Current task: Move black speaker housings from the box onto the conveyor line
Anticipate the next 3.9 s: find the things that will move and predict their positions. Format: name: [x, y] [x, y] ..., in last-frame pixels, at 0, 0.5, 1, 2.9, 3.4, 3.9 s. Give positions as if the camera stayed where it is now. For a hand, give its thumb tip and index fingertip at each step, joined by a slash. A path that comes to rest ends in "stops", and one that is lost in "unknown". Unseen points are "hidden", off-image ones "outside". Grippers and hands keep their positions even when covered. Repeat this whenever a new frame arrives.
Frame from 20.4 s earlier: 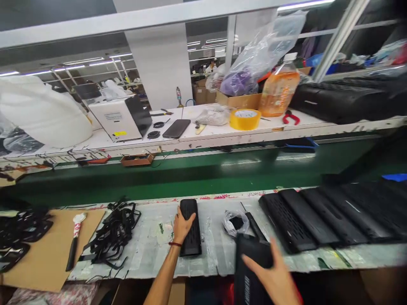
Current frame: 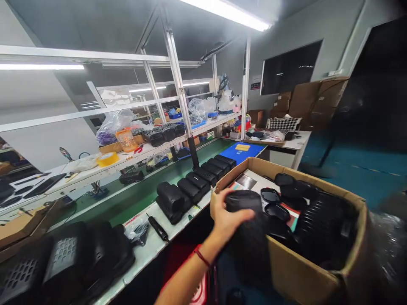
black speaker housing: [248, 236] [183, 185] [181, 185] [179, 182] [179, 182] hidden
black speaker housing: hidden hidden [212, 184] [188, 179] [188, 179] hidden
black speaker housing: hidden hidden hidden hidden [221, 148] [203, 162]
left hand: [252, 211]/[235, 190] [179, 165]/[174, 166] [179, 182]/[175, 177] unknown

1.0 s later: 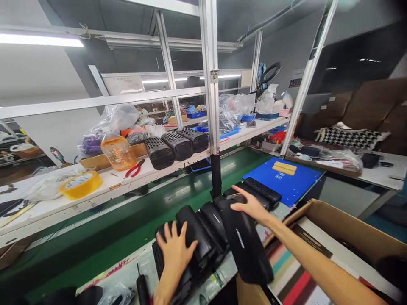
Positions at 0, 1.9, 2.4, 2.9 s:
black speaker housing: [195, 233] [191, 221] [191, 221] hidden
black speaker housing: [245, 240] [204, 210] [204, 210] hidden
black speaker housing: hidden hidden [303, 214] [236, 204]

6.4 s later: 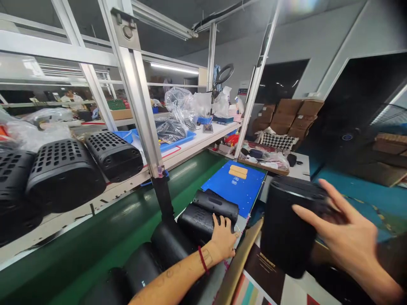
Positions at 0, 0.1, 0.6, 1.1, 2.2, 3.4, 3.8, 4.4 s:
black speaker housing: [200, 223] [196, 221] [213, 209] [215, 214] hidden hidden hidden hidden
black speaker housing: [289, 225] [264, 217] [237, 217] [254, 227] hidden hidden [195, 201] [195, 201]
black speaker housing: hidden hidden hidden hidden hidden hidden outside [158, 255]
left hand: [237, 257]/[237, 234] [225, 267]/[231, 243] [209, 201]/[212, 190] [213, 218]/[221, 204] unknown
right hand: [299, 199]/[317, 183] [263, 190]/[278, 171] [228, 184]/[227, 179] [245, 184]/[244, 174] outside unknown

